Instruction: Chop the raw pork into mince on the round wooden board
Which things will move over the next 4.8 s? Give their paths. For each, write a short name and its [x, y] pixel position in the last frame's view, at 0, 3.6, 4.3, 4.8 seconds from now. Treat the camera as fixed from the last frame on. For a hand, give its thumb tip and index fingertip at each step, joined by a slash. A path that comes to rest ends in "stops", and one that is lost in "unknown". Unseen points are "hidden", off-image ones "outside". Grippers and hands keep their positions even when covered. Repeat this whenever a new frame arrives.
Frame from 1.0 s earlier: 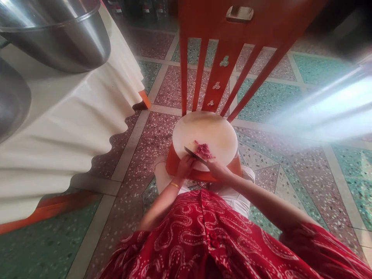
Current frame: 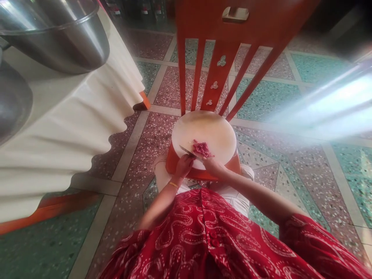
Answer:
kitchen knife: hidden [197, 154] [185, 147] [213, 154]
pile of dark red minced pork: [201, 148] [201, 148] [201, 148] [211, 148]
left hand: [193, 160]/[195, 158] [190, 158]/[191, 158] [189, 158]/[190, 159] [191, 143]/[194, 143]

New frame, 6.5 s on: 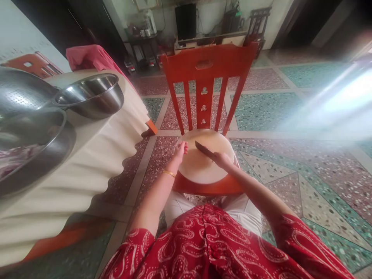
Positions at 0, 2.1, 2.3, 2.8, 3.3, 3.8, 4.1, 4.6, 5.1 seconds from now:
pink piece of raw pork: hidden [51, 141] [48, 135] outside [163, 131] [198, 168] stops
left hand: [184, 140]/[188, 144] [43, 125]/[43, 128] [34, 125]/[35, 131] outside/[2, 122] [161, 129]/[164, 125] [196, 174]/[199, 168] [202, 169]/[204, 166] stops

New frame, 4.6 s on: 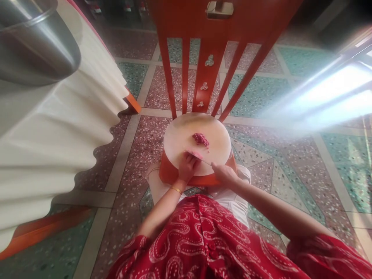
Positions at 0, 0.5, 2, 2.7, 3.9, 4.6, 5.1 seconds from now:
kitchen knife: [202, 159] [200, 151] [189, 153] [193, 160] [184, 157] [180, 156] [218, 155]
left hand: [198, 162]/[199, 159] [197, 164]/[199, 160] [195, 163]/[196, 162] [196, 164]/[195, 162] [194, 166]/[195, 164] [192, 168]/[194, 167] [199, 155]/[201, 154]
right hand: [213, 169]/[209, 164] [209, 162]/[206, 154] [205, 163]/[198, 152] [206, 169]/[198, 161] [198, 167]/[192, 160] [195, 170]/[189, 160] [227, 170]/[224, 170]

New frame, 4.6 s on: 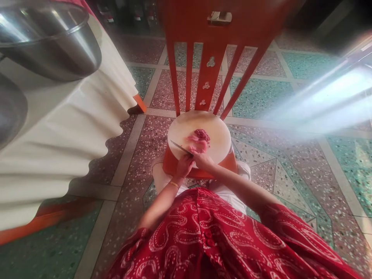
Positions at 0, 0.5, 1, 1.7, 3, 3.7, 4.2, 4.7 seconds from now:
kitchen knife: [183, 148] [218, 148] [219, 149] [220, 147] [210, 151] [197, 150] [196, 149] [188, 144]
pink piece of raw pork: [198, 146] [199, 148] [191, 143] [179, 133] stops
left hand: [193, 160]/[196, 159] [200, 148]/[202, 147] [193, 145]/[192, 143] [186, 139]/[190, 131] [194, 151]/[193, 149] [194, 154]/[196, 149] stops
right hand: [196, 160]/[191, 152] [226, 162]/[224, 161] [225, 161]/[222, 161] [225, 161]/[223, 161] [219, 164]/[216, 163] [209, 163]/[206, 163] [205, 159]/[203, 158] [199, 155]/[196, 153]

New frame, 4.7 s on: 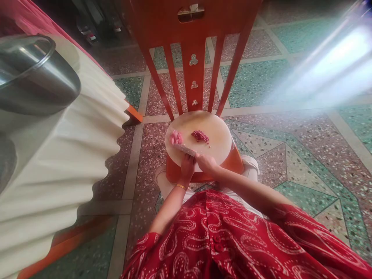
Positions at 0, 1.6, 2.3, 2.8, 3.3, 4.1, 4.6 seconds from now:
kitchen knife: [186, 150] [201, 151] [194, 152] [201, 138] [214, 138] [197, 156] [195, 152]
left hand: [195, 159]/[197, 153] [195, 158]/[197, 154] [195, 159]/[196, 156] [210, 163]/[211, 161] [205, 143]/[204, 143] [195, 159]/[197, 158] [196, 160]/[197, 157]
right hand: [199, 159]/[197, 158] [215, 164]/[212, 161] [208, 163]/[202, 157] [217, 149]/[211, 144] [228, 151]/[224, 149] [213, 168]/[208, 163] [209, 166]/[205, 162]

